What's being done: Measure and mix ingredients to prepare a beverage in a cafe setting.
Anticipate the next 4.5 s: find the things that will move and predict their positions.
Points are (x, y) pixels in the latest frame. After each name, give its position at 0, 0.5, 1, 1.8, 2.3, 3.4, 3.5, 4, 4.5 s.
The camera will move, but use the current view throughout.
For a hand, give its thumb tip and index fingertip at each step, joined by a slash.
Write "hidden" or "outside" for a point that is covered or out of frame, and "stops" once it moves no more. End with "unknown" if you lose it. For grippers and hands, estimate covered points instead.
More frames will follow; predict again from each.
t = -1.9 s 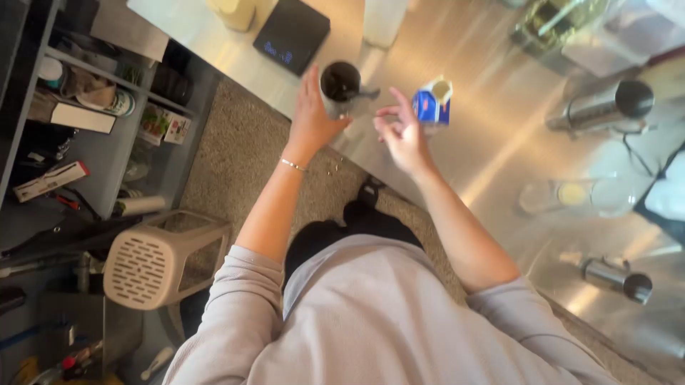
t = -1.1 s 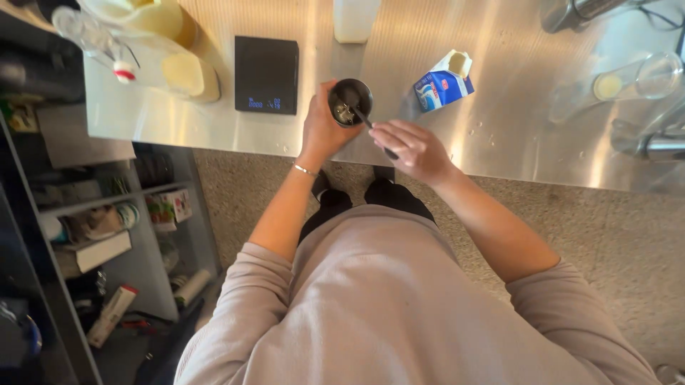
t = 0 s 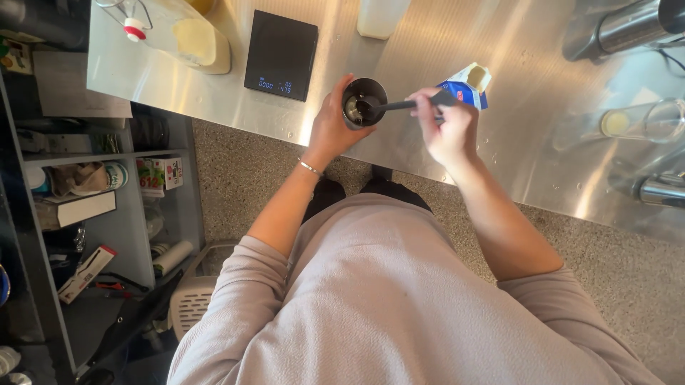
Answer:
stainless steel mixing cup: (364, 103) (366, 113) (368, 118) (366, 112) (367, 117) (419, 76) stops
long dark plastic spoon: (405, 105) (408, 97) (393, 127) (396, 120) (384, 139) (448, 73) stops
clear drinking glass: (638, 122) (638, 122) (638, 122) (638, 122) (638, 122) (638, 122) (638, 122) (638, 122) outside
left hand: (374, 130)/(349, 75) (379, 136)/(345, 92) (380, 139)/(356, 96) (378, 132)/(355, 87) (365, 143)/(375, 93) (428, 124)/(394, 89) (426, 143)/(414, 129) (541, 130)/(536, 108) outside
right hand: (421, 96)/(415, 99) (440, 82)/(430, 83) (392, 126)/(391, 123) (410, 115)/(406, 116) (403, 144)/(391, 144) (551, 164)/(552, 152) (573, 167)/(581, 156) (616, 65)/(680, 54) outside

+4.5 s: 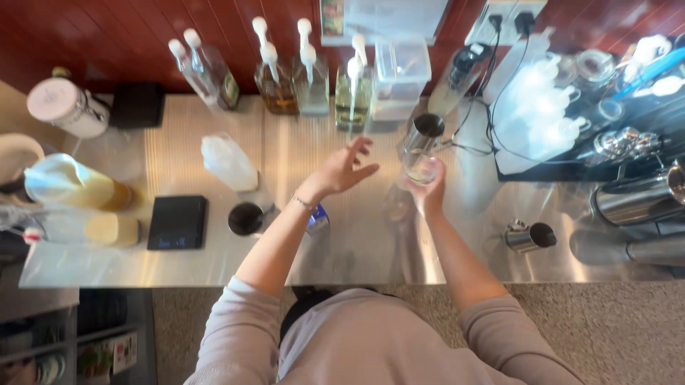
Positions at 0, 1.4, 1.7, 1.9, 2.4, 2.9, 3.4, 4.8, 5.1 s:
clear drinking glass: (421, 171) (374, 46) (375, 49) (376, 56) (371, 162) (311, 253) (241, 300) (222, 236) (222, 236)
left hand: (377, 169)/(370, 141) (349, 69)/(361, 22) (349, 71)/(361, 25) (353, 79)/(364, 24) (326, 161)/(307, 121) (238, 268)/(228, 246) (177, 347)/(147, 314) (106, 324)/(112, 291) (101, 321)/(112, 288)
right hand: (402, 179)/(432, 159) (355, 71)/(385, 54) (355, 69)/(385, 52) (356, 75)/(385, 58) (358, 174)/(374, 134) (294, 283)/(290, 226) (171, 361)/(162, 291) (133, 293)/(146, 252) (140, 296)/(152, 261)

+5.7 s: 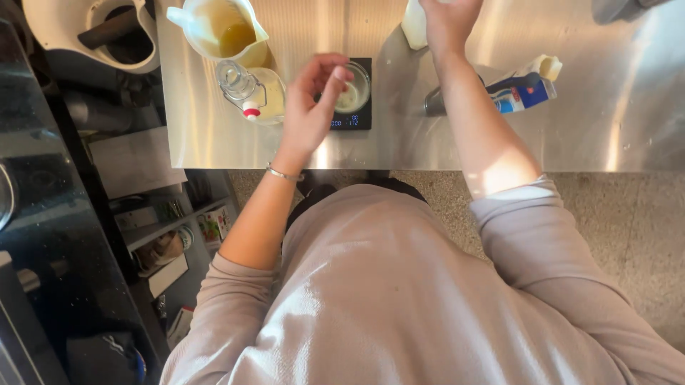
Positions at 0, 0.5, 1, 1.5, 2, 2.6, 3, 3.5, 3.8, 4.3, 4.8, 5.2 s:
white plastic squeeze bottle: (384, 13) (377, 19) (378, 19) (379, 16) (376, 18) (374, 24) (371, 27) (371, 28) (373, 32) (376, 39) stops
left hand: (342, 72)/(346, 63) (335, 29)/(325, 44) (328, 54)/(322, 73) (328, 70)/(337, 89) (330, 68)/(339, 90) (329, 67)/(338, 89) (323, 64)/(334, 84) (323, 67)/(331, 86) (323, 68)/(328, 85) (319, 66)/(322, 81) (314, 65)/(319, 82) (313, 71)/(318, 87)

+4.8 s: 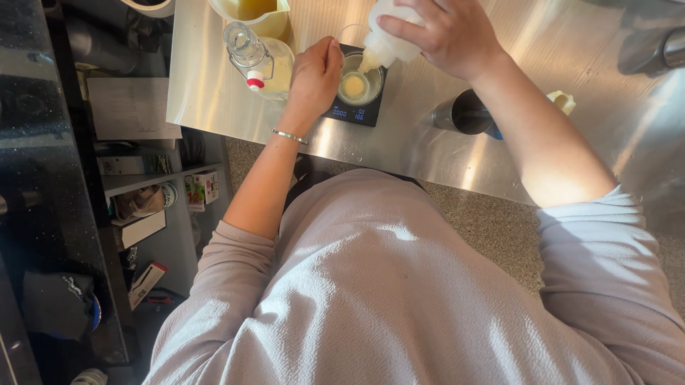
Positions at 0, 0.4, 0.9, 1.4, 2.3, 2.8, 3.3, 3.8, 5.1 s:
white plastic squeeze bottle: (401, 25) (397, 22) (401, 16) (415, 5) (405, 3) (419, 55) stops
swing-top glass bottle: (264, 64) (264, 64) (264, 64) (264, 64) (264, 64) (264, 64) (264, 64) (255, 61) (398, 146)
left hand: (335, 40)/(336, 59) (333, 45)/(334, 64) (333, 49)/(333, 67) (337, 43)/(336, 64) (367, 22)/(336, 32) (361, 157)/(344, 151) (319, 117)/(305, 120) (327, 77)/(282, 24) (362, 107)/(381, 94)
right hand: (416, 28)/(395, 24) (411, 24)/(389, 30) (406, 24)/(390, 28) (399, 46)/(387, 18) (394, 35)/outside (433, 19)/outside (387, 67)/(378, 57) (329, 150)/(330, 127) (400, 174)/(424, 116)

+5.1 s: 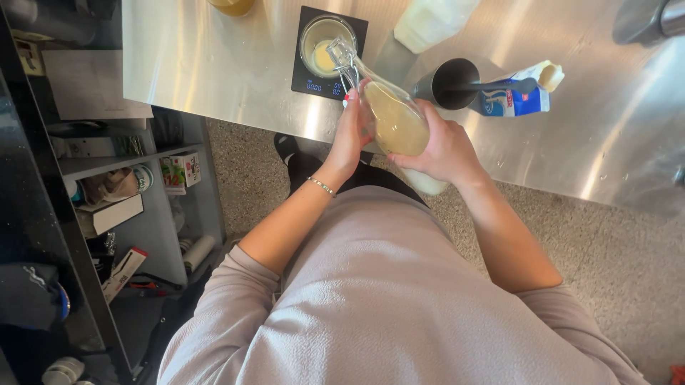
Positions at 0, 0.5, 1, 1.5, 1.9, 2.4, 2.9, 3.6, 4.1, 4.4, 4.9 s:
swing-top glass bottle: (394, 121) (388, 130) (386, 131) (382, 131) (379, 131) (378, 131) (379, 130) stops
left hand: (352, 94)/(370, 81) (343, 96)/(368, 90) (344, 98)/(369, 96) (348, 96)/(370, 91) (351, 96)/(372, 90) (352, 96)/(371, 90) (352, 97)/(374, 92) stops

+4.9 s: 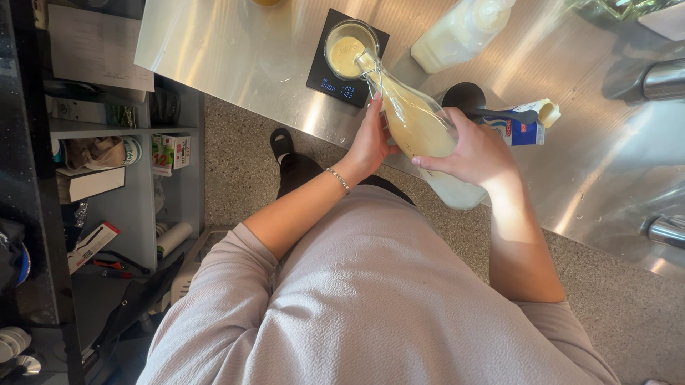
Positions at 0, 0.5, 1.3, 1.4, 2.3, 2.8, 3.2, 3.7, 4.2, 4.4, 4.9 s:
clear drinking glass: (351, 50) (351, 50) (351, 50) (351, 50) (351, 50) (351, 50) (351, 50) (351, 50) (370, 54) (388, 61) (470, 180)
swing-top glass bottle: (423, 132) (421, 130) (410, 122) (411, 124) (419, 131) (421, 131) (413, 121) (423, 109) (427, 102) (445, 94) (445, 94)
left hand: (377, 97)/(398, 96) (375, 96)/(395, 95) (371, 89)/(392, 89) (371, 92)/(391, 92) (373, 98)/(396, 98) (374, 97)/(398, 98) (373, 90)/(399, 93) (371, 117)/(371, 100) (377, 85)/(340, 34) (389, 86)/(366, 37) (433, 196)/(444, 149)
right hand: (415, 165)/(441, 116) (414, 164)/(440, 116) (403, 159)/(431, 104) (404, 160)/(432, 107) (413, 163)/(436, 116) (416, 163)/(438, 116) (408, 159)/(430, 103) (399, 143)/(440, 93) (393, 123)/(447, 87) (400, 136)/(455, 99) (523, 196)/(512, 185)

